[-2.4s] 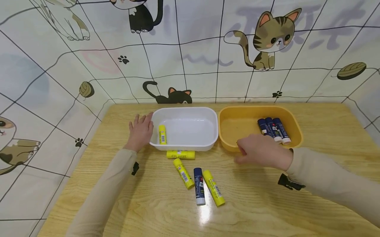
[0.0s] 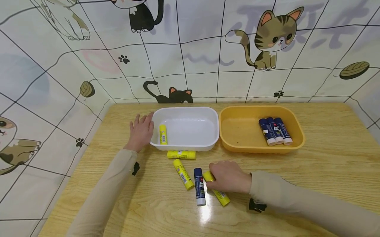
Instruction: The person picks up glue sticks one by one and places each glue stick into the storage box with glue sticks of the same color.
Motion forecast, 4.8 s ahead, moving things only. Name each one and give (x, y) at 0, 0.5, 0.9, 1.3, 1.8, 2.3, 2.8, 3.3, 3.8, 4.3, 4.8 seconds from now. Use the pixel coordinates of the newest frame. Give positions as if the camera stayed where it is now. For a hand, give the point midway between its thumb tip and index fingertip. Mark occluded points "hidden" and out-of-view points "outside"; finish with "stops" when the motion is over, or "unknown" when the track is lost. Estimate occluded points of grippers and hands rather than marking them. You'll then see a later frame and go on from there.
yellow glue stick: (217, 188) (220, 187) (221, 182) (221, 174) (219, 161) (218, 152) (214, 145) (210, 139) (203, 130) (198, 127) (199, 132)
right hand: (214, 182) (217, 181) (218, 175) (218, 168) (218, 155) (217, 146) (213, 138) (210, 134) (203, 125) (197, 118) (199, 123)

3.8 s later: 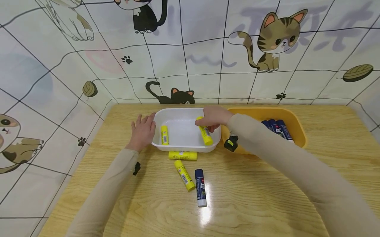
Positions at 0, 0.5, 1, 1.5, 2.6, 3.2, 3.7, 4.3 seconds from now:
dark blue glue stick: (201, 188) (201, 188) (201, 188) (201, 188) (201, 188) (201, 188) (201, 188) (208, 185)
right hand: (205, 126) (199, 119) (201, 124) (206, 128) (198, 144) (209, 155) (203, 177) (206, 177)

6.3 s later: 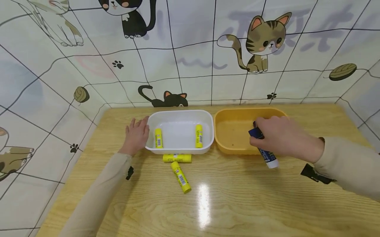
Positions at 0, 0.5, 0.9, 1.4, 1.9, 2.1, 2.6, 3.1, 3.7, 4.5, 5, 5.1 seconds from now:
dark blue glue stick: (264, 148) (270, 131) (266, 131) (257, 133) (253, 135) (253, 135) (244, 134) stops
right hand: (259, 139) (268, 125) (266, 126) (257, 128) (254, 127) (253, 128) (253, 129) (247, 139) (240, 152) (223, 176) (214, 177) (211, 178)

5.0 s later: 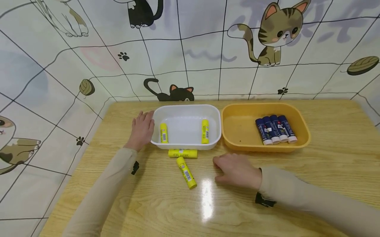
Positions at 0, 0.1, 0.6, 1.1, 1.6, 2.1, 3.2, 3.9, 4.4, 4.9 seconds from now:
yellow glue stick: (186, 172) (186, 172) (186, 172) (186, 172) (186, 173) (189, 174) (199, 147) (196, 129) (193, 120) (192, 125)
right hand: (221, 175) (218, 175) (200, 178) (193, 175) (189, 175) (192, 176) (202, 148) (201, 130) (195, 122) (195, 123)

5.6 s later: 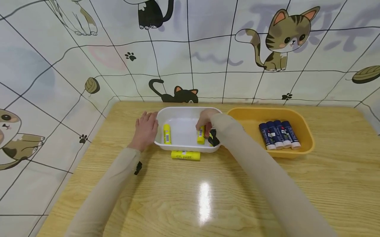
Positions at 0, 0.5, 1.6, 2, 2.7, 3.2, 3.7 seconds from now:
yellow glue stick: (201, 134) (203, 135) (210, 132) stops
yellow glue stick: (186, 155) (186, 155) (186, 155) (186, 155) (179, 155) (177, 155) (175, 161)
right hand: (202, 131) (204, 128) (199, 138) (193, 154) (192, 159) (190, 158) (188, 160)

